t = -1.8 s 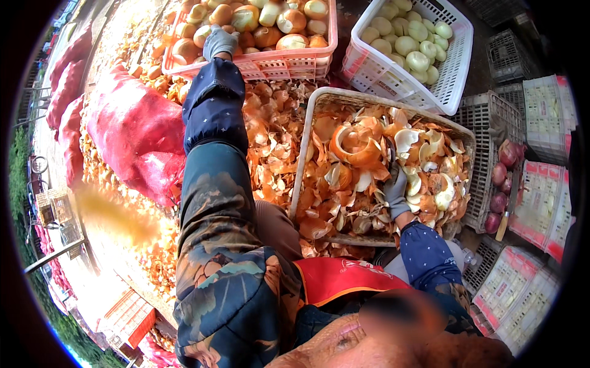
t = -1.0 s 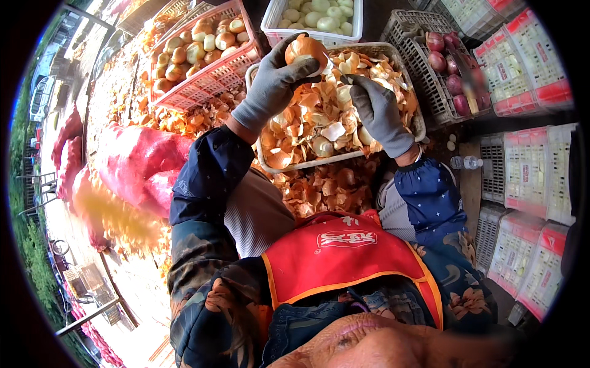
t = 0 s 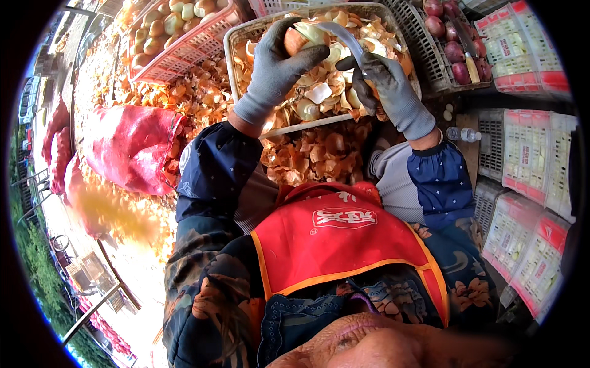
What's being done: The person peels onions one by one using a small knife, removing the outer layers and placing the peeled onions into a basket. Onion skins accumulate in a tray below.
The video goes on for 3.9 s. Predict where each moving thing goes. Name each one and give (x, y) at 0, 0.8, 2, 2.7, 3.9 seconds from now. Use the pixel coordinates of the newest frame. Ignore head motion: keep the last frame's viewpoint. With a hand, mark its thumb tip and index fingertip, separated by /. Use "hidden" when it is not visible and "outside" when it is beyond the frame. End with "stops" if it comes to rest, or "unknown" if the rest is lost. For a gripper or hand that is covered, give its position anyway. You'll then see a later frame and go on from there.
small curved knife: (348, 42) (389, 44) (359, 51) (363, 53) (386, 54)
yellow onion: (305, 40) (333, 61) (323, 65) (323, 67) (329, 65)
left hand: (328, 52)/(312, 25) (336, 71)/(335, 40) (328, 69)/(325, 46) (332, 76)/(324, 51) (328, 65)/(330, 44)
right hand: (365, 59)/(346, 66) (364, 56)/(353, 55) (340, 74)/(348, 58) (334, 77)/(346, 65) (380, 65)/(369, 67)

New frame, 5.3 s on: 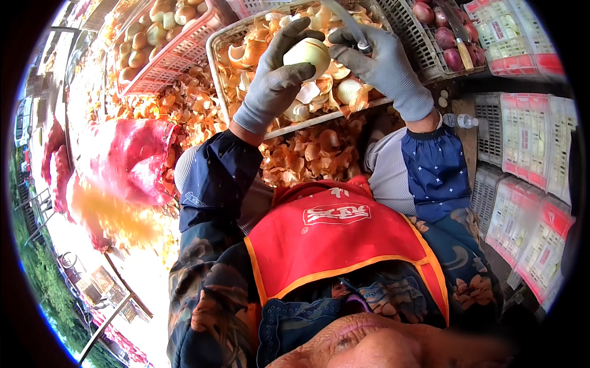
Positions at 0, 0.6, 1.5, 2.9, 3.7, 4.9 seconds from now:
small curved knife: (350, 25) (353, 18) (316, 32) (305, 9) (302, 40) (356, 30)
yellow onion: hidden hidden hidden (258, 11) (271, 31) (307, 63)
left hand: (308, 66)/(308, 24) (320, 59)/(303, 15) outside (231, 7)/(265, 2) (242, 29)/(274, 17) (295, 56)/(305, 38)
right hand: (335, 51)/(340, 40) (340, 34)/(341, 31) (318, 46)/(316, 40) (305, 29)/(303, 28) (322, 58)/(319, 32) (335, 49)/(332, 54)

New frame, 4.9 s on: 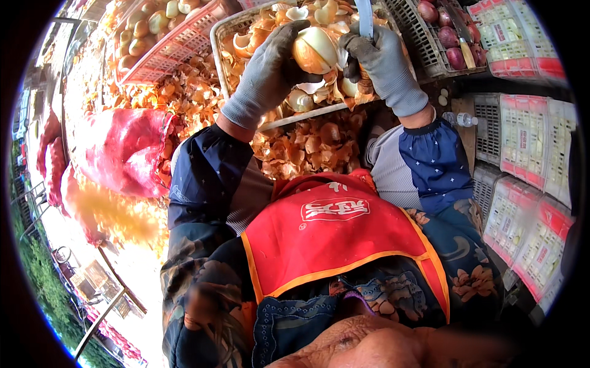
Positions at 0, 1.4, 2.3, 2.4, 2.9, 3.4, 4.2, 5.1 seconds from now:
small curved knife: (365, 21) (382, 94) (412, 92) (404, 74) outside outside (328, 6) (310, 22)
yellow onion: (315, 51) (332, 46) (314, 34) (304, 29) outside (305, 3) hidden hidden
left hand: (305, 42)/(314, 27) (307, 31)/(332, 22) (278, 22)/(316, 16) (268, 13)/(312, 10) outside outside (202, 13)/(190, 22) outside
right hand: (344, 38)/(340, 43) (406, 48)/(384, 23) (454, 46)/(415, 10) (481, 47)/(444, 13) (348, 21)/(345, 21) outside (322, 23)/(321, 26) (307, 36)/(318, 37)

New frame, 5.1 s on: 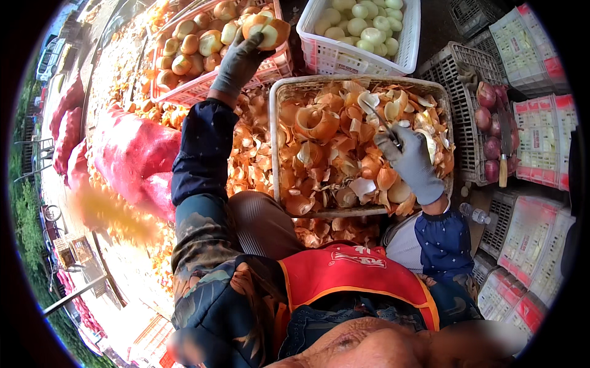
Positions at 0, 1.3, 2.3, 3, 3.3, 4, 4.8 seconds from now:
small curved knife: (384, 124) (464, 155) (471, 173) (485, 185) (474, 186) (483, 153) (388, 177)
large yellow onion: (265, 32) (393, 160) (389, 179) (404, 184) (390, 193) (370, 169) (368, 170)
left hand: (255, 34)/(260, 22) (396, 188)/(393, 135) (394, 210)/(392, 124) (390, 195)/(405, 144) (390, 184)/(407, 164) (346, 163)/(379, 134) (354, 162)/(373, 141)
right hand: (378, 141)/(386, 142) (439, 160)/(430, 158) (461, 190)/(449, 152) (457, 201)/(459, 185) (430, 207)/(439, 190) (482, 153)/(486, 138) (397, 197)/(408, 171)

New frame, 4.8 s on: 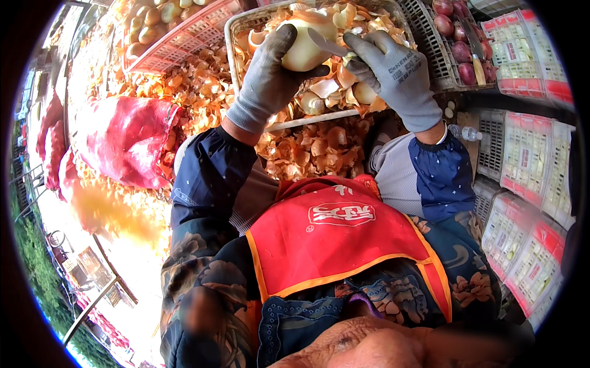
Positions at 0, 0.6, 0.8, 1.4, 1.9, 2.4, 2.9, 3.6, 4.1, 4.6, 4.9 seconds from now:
small curved knife: (330, 46) (361, 44) (352, 45) (398, 30) (408, 26) (399, 21) (330, 42) (326, 39) (354, 28) (329, 25) (328, 53)
large yellow onion: (307, 42) (310, 43) (321, 57) (334, 47) (318, 43) (316, 37) (316, 36) (313, 41) (308, 42) outside hidden
left hand: (283, 27)/(308, 23) (304, 35)/(311, 22) (330, 58)/(321, 35) (307, 28)/(341, 27) (289, 22)/(318, 21) (294, 26)/(312, 18) (296, 32)/(309, 19) (295, 37)/(313, 25) (277, 46)/(301, 23) outside outside
right hand: (347, 66)/(349, 37) (346, 62)/(350, 36) (341, 56)/(347, 35) (372, 47)/(360, 41) (381, 33)/(382, 18) (381, 38)/(390, 26) (345, 69)/(354, 46) (354, 60)/(362, 44) (367, 44)/(365, 48) (331, 35)/(328, 50) (326, 62)/(327, 65)

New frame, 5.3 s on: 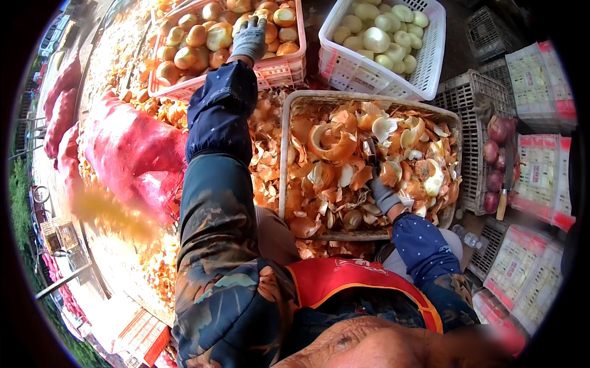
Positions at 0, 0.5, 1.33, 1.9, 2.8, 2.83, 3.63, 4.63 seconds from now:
small curved knife: (372, 153) (368, 154) (439, 206) (407, 186) (460, 201) (475, 185) (430, 206) (464, 214)
yellow onion: hidden (247, 29) (412, 198) (408, 186) (407, 203) (402, 206) (400, 210) (396, 211)
left hand: (261, 39)/(264, 17) (270, 44)/(258, 30) (416, 211)/(414, 169) (411, 189)/(408, 166) (410, 194)/(410, 183) (406, 192)/(408, 186) (401, 213)/(404, 190) (394, 199)/(402, 198)
right hand: (369, 172)/(370, 170) (364, 171)/(366, 169) (412, 218)/(439, 195) (413, 205)/(429, 193) (441, 206)/(447, 209) (443, 203)/(450, 203) (423, 221)/(434, 212) (433, 238)/(437, 206)

